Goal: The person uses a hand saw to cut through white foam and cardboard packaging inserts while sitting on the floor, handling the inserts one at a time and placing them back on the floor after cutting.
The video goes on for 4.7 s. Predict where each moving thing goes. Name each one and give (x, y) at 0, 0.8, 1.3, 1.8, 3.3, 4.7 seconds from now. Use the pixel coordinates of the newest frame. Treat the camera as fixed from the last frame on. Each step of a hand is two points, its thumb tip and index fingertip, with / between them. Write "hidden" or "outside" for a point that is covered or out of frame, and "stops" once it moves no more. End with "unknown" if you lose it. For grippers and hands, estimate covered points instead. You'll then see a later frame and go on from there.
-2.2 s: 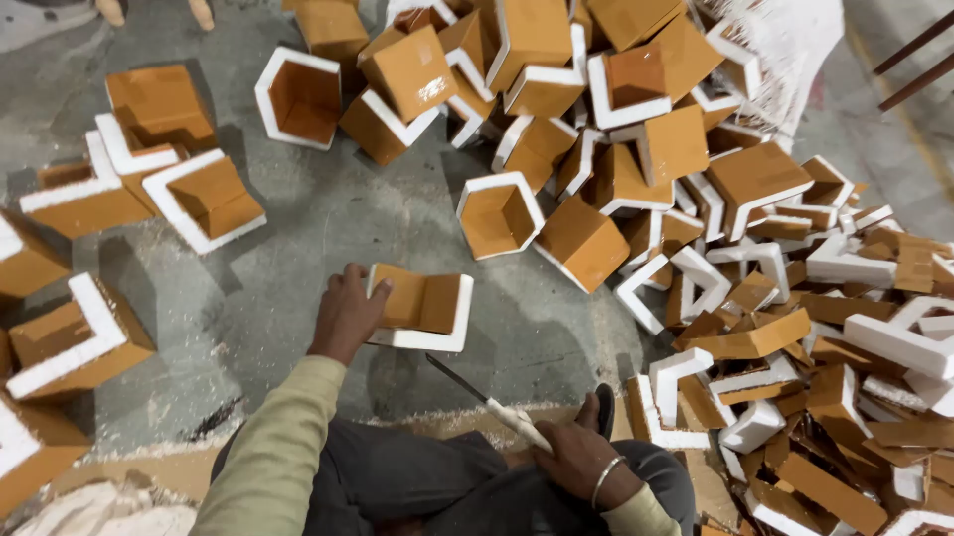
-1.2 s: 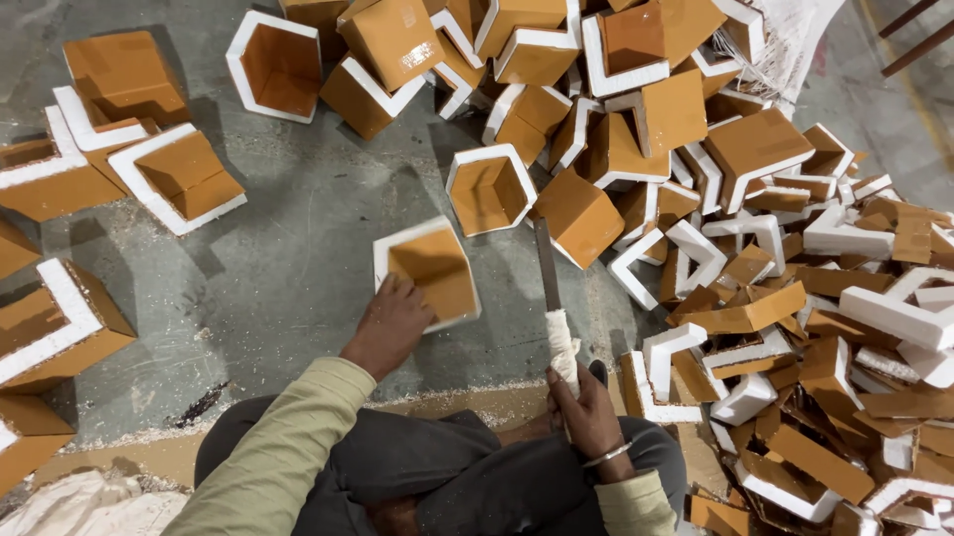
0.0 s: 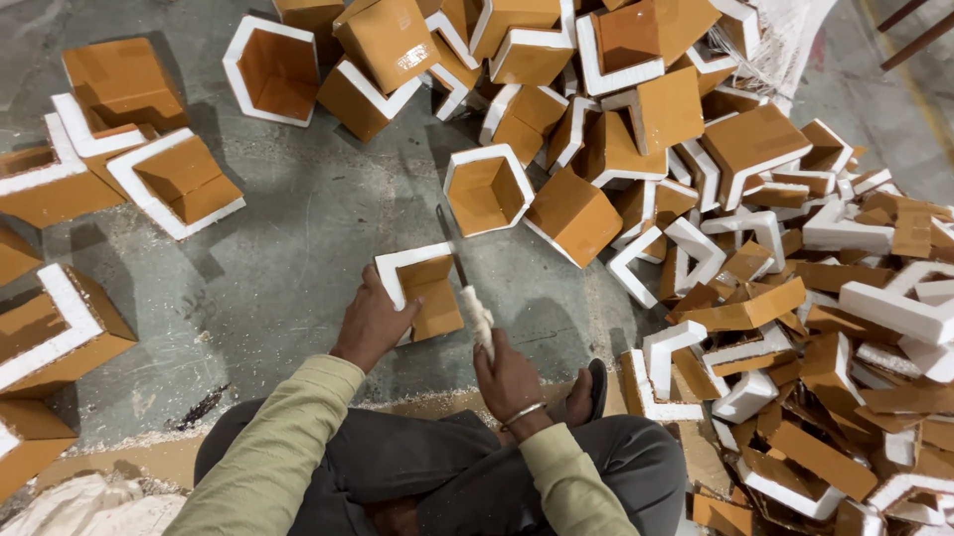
hand saw with white wrapped handle: (467, 289) (447, 298) (444, 305) (439, 295) (430, 281) (440, 309)
left hand: (419, 301)/(370, 267) (422, 299)/(366, 261) (411, 274)/(404, 254) (409, 271)/(404, 256) (401, 273)/(402, 256) (412, 275)/(408, 258)
right hand: (477, 346)/(489, 339) (460, 355)/(473, 346) (455, 361)/(469, 353) (450, 352)/(464, 345) (445, 331)/(455, 332) (458, 359)/(469, 339)

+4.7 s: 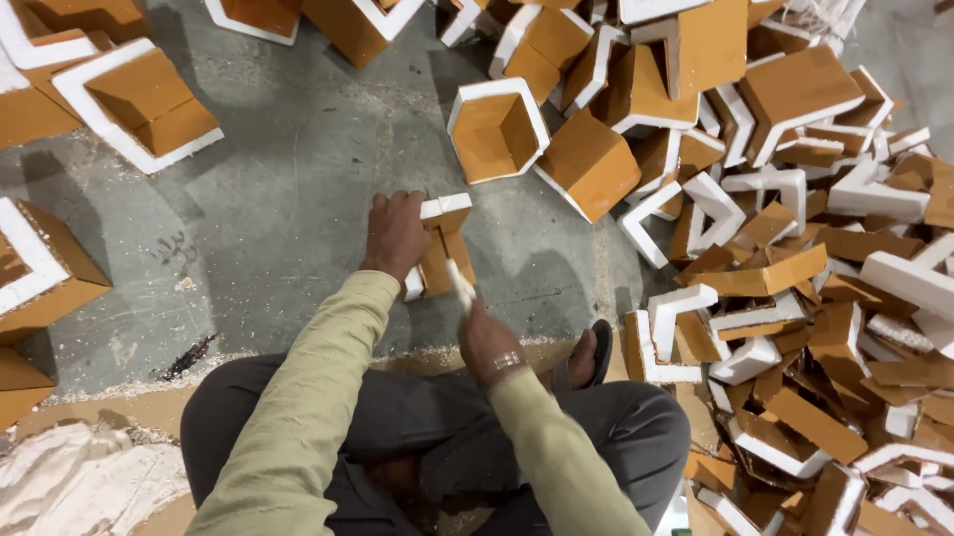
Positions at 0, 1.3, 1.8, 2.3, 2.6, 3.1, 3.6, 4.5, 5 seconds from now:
hand saw with white wrapped handle: (452, 265) (457, 284) (450, 291) (451, 273) (461, 301) (467, 277) (460, 253) (460, 258) (465, 262)
foam and cardboard corner insert: (440, 246) (442, 246) (427, 240) (425, 220) (426, 223) (427, 215) (421, 205) (420, 201) (431, 205)
left hand: (424, 227)/(420, 208) (422, 223)/(421, 209) (403, 211)/(407, 200) (390, 181)/(392, 172) (390, 177)/(386, 177) (396, 133)/(386, 121) (427, 239)/(423, 218) (433, 224)/(424, 211) (262, 432)/(243, 381)
right hand: (469, 318)/(480, 298) (470, 337)/(482, 328) (464, 345)/(478, 326) (460, 330)/(475, 320) (475, 360)/(488, 348) (479, 344)/(499, 319) (470, 316)/(487, 300) stops

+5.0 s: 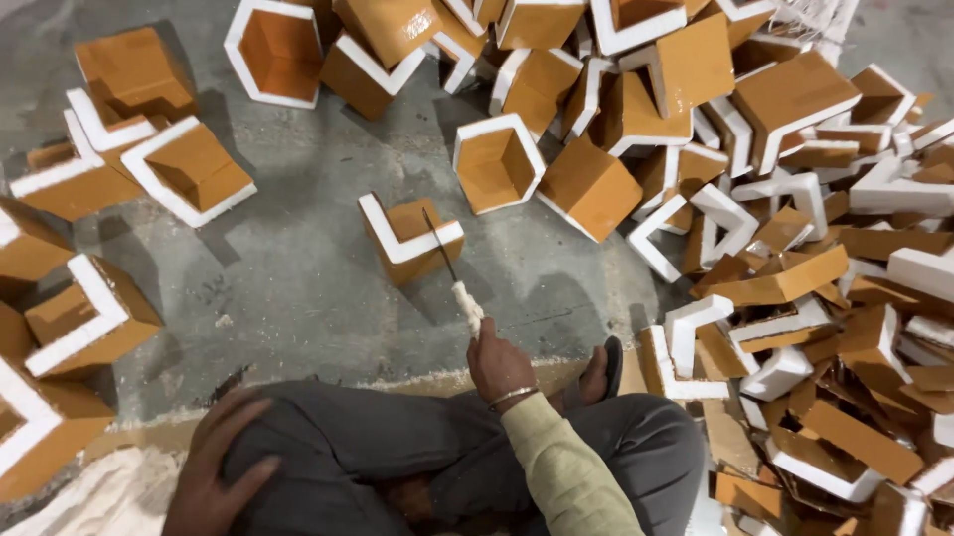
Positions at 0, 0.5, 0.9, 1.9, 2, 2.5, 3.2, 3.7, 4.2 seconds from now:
hand saw with white wrapped handle: (458, 283) (453, 285) (462, 271) (450, 273) (450, 274) (451, 273) (446, 279) (451, 280) (440, 263)
left hand: (264, 445)/(249, 399) (179, 504)/(169, 481) (414, 499)/(416, 489) (419, 375)/(422, 355) (407, 378)/(410, 358) (363, 379)/(362, 358) (524, 370)/(539, 311) (410, 256)/(408, 225) (406, 236)/(412, 230)
right hand: (471, 337)/(484, 323) (467, 342)/(482, 325) (471, 333)/(486, 321) (464, 330)/(475, 323) (464, 330)/(474, 323) (463, 331)/(475, 323) (461, 337)/(472, 324) (460, 339)/(476, 326) (451, 317)/(467, 300)

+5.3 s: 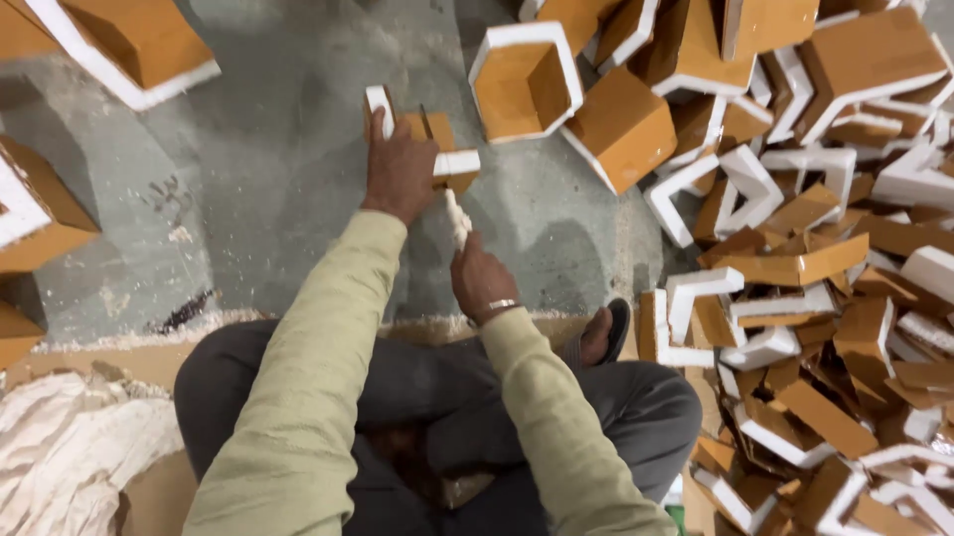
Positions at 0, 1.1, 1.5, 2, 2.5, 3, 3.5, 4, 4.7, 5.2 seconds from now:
hand saw with white wrapped handle: (449, 194) (461, 250) (483, 279) (479, 280) (479, 276) (454, 229) (476, 276) (453, 243) (456, 281) (450, 279)
foam and cardboard corner insert: (423, 146) (424, 147) (438, 183) (441, 180) (439, 164) (439, 166) (419, 170) (789, 234) outside outside
foam and cardboard offcut strip: hidden hidden hidden hidden hidden hidden hidden (835, 197) (773, 174) (732, 159)
left hand: (436, 176)/(432, 161) (429, 189)/(427, 160) (504, 181)/(457, 152) (503, 159)/(458, 139) (488, 135)/(436, 133) (491, 138)/(441, 139) (447, 133)/(430, 113) (867, 184)/(822, 116) outside (429, 112)/(432, 103)
right hand: (463, 261)/(477, 252) (476, 321)/(490, 308) (500, 348)/(517, 333) (488, 334)/(502, 320) (490, 339)/(507, 323) (472, 290)/(483, 283) (495, 327)/(505, 312) (497, 328)/(509, 314) (483, 332)/(493, 314) (477, 330)/(489, 312)

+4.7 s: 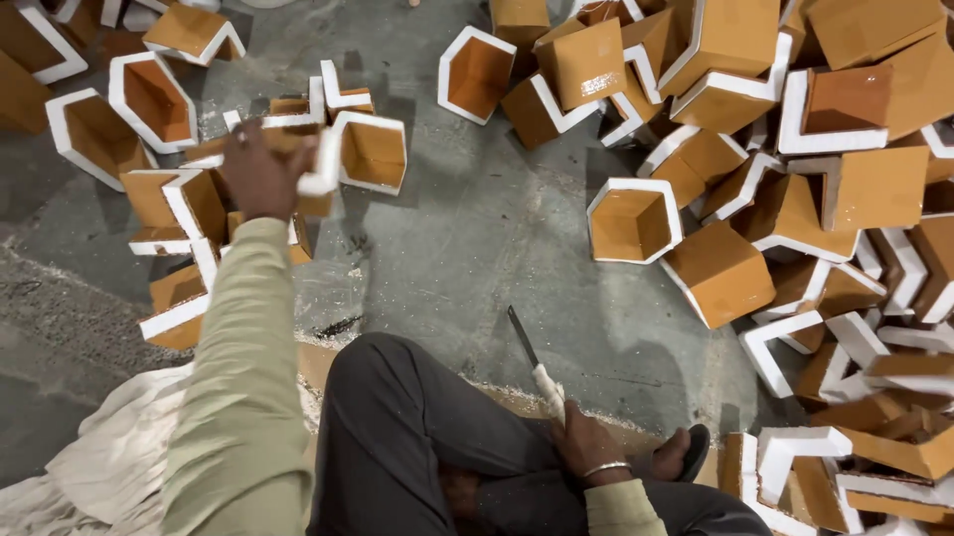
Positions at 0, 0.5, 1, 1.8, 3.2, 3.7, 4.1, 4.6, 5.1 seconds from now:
hand saw with white wrapped handle: (538, 368) (534, 362) (548, 384) (587, 324) (562, 319) (559, 320) (556, 318) (566, 305) (556, 320)
foam and cardboard corner insert: (634, 220) (634, 220) (651, 213) (541, 283) (541, 298) stops
foam and cardboard offcut strip: (886, 349) (835, 328) stops
left hand: (323, 147)/(274, 129) (546, 225)/(550, 220) (642, 191)/(649, 164) (530, 306)/(511, 247) (525, 270)/(534, 257) stops
right hand: (553, 420)/(566, 409) (548, 414)/(562, 403) (544, 413)/(559, 407) (574, 381)/(594, 377) (552, 372)/(568, 372) (549, 373)/(566, 370) (545, 372)/(563, 366) (548, 361)/(569, 353) (546, 372)/(561, 371)

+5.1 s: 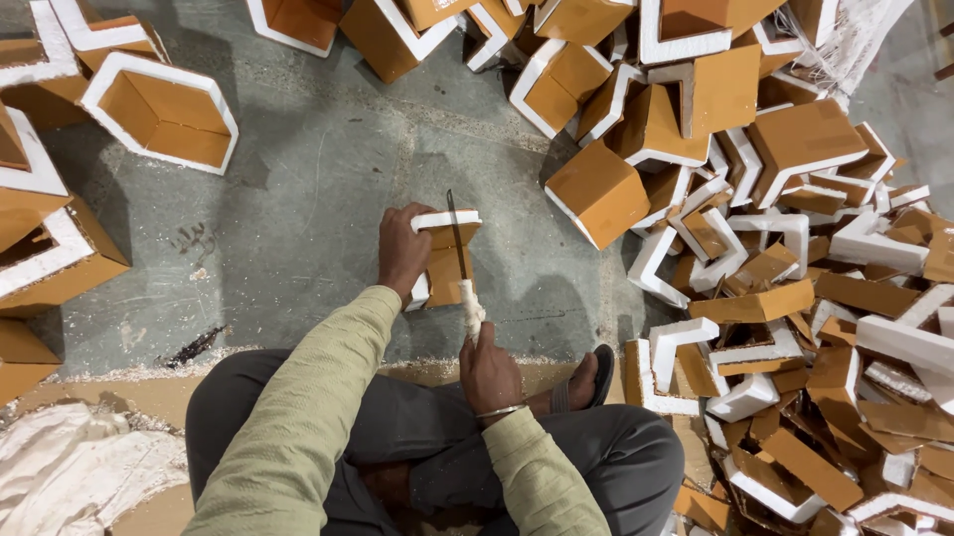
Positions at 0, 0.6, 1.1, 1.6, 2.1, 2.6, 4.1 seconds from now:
hand saw with white wrapped handle: (465, 281) (462, 262) (466, 262) (463, 260) (462, 262) (462, 267) (452, 239)
right hand: (466, 340)/(481, 334) (462, 320)/(479, 311) (465, 324)/(480, 318) (461, 317)/(479, 308) (461, 318)/(478, 307) (461, 318)/(478, 307) (462, 296)/(475, 291)

